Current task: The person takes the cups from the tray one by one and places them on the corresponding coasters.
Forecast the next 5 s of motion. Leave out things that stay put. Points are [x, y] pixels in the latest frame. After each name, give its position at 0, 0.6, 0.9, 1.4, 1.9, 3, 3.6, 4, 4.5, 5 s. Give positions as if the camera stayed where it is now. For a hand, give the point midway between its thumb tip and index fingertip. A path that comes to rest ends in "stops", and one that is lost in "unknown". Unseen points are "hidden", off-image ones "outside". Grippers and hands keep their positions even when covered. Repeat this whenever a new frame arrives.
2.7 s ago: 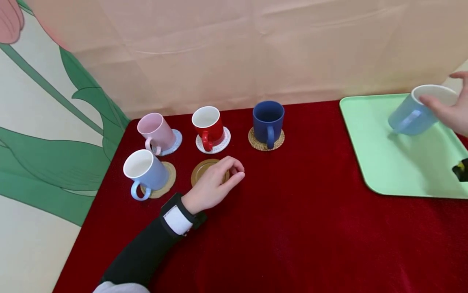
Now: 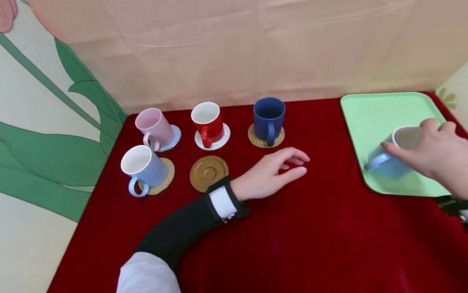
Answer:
light blue mug: [396, 152] [395, 155] [395, 154] [397, 154] [396, 155] [346, 142] [289, 157] [250, 152] [228, 156] [202, 158]
left hand: [318, 167] [379, 146] [395, 153] [397, 162] [392, 161] [334, 154] [280, 171] [244, 171] [225, 176] [206, 180]
right hand: [421, 136] [419, 135] [420, 135] [420, 135] [419, 134] [403, 139] [372, 167] [343, 184] [339, 193] [337, 193]

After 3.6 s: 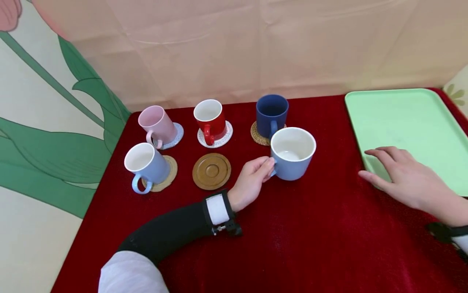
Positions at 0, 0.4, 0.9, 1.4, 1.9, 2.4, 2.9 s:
light blue mug: [292, 154] [253, 149] [231, 154] [205, 156] [203, 159] stops
left hand: [283, 168] [247, 168] [227, 173] [209, 177] [213, 179] [218, 179] [221, 180]
right hand: [376, 165] [347, 182] [342, 191] stops

